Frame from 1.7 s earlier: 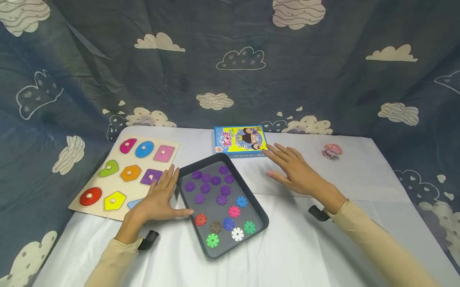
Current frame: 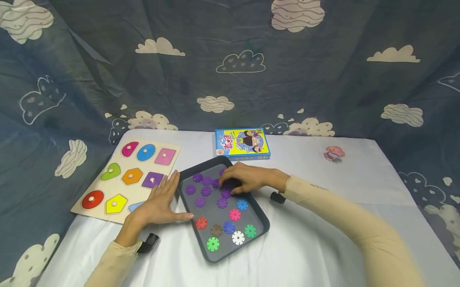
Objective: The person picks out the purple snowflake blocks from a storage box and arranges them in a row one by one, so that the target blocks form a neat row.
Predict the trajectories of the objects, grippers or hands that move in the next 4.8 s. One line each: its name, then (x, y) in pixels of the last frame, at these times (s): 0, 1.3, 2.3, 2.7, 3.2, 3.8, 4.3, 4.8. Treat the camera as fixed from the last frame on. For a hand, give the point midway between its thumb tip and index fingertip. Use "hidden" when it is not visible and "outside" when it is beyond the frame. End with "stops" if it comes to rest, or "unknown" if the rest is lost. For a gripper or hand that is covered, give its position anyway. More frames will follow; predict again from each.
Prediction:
purple snowflake block: (226, 194) (226, 194) (241, 173) (247, 167) (247, 170) stops
right hand: (231, 190) (233, 195) (245, 174) (251, 168) (252, 171) stops

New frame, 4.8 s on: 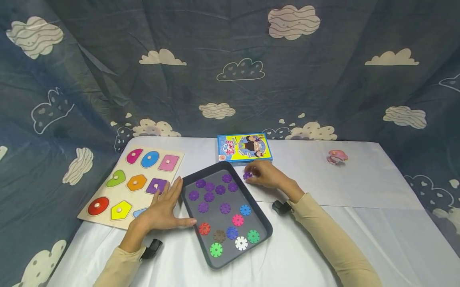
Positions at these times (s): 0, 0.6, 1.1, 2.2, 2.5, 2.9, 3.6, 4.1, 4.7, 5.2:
purple snowflake block: (233, 187) (233, 187) (233, 187) (232, 186) (232, 186) (232, 186) (232, 186) (232, 186) (232, 186) (234, 177)
right hand: (252, 177) (251, 170) (245, 173) (237, 187) (237, 188) (237, 189) (237, 190) (236, 190) (238, 191) (238, 181)

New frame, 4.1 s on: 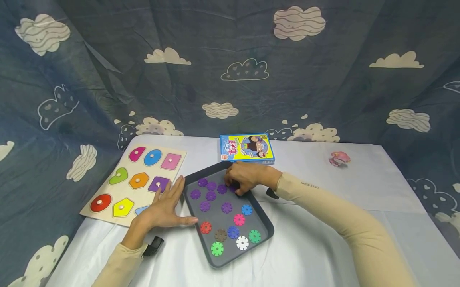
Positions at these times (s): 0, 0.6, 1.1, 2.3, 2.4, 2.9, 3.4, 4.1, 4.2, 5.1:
purple snowflake block: (234, 186) (234, 186) (236, 177) (253, 170) (255, 171) (260, 174) stops
right hand: (238, 190) (240, 191) (240, 181) (258, 171) (260, 172) stops

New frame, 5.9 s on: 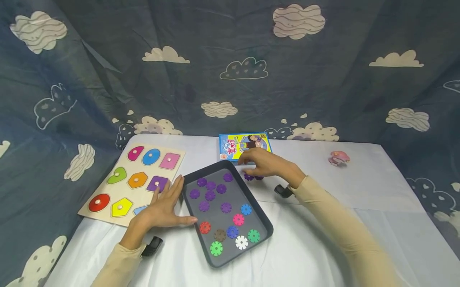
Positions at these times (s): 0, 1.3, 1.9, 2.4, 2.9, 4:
right hand: (248, 168) (233, 178) (233, 179) (234, 181) (234, 183) (233, 177)

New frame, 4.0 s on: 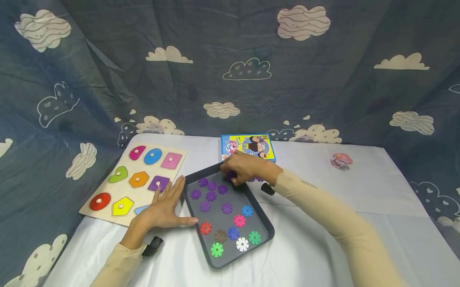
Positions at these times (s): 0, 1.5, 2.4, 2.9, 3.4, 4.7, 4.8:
purple snowflake block: (231, 175) (263, 170) (270, 175) stops
right hand: (235, 178) (266, 173) (274, 178) (274, 178) (273, 179) (267, 173) (264, 172)

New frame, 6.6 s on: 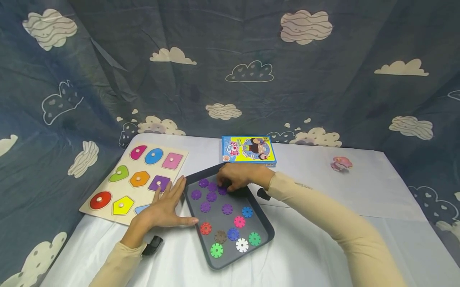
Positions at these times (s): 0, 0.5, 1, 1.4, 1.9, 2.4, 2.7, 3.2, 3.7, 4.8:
purple snowflake block: (223, 190) (222, 190) (222, 189) (222, 189) (222, 190) (222, 187) (226, 183) (235, 176) (256, 172) (281, 178)
right hand: (231, 188) (229, 191) (229, 192) (229, 192) (229, 193) (229, 191) (231, 187) (240, 179) (260, 176) (285, 181)

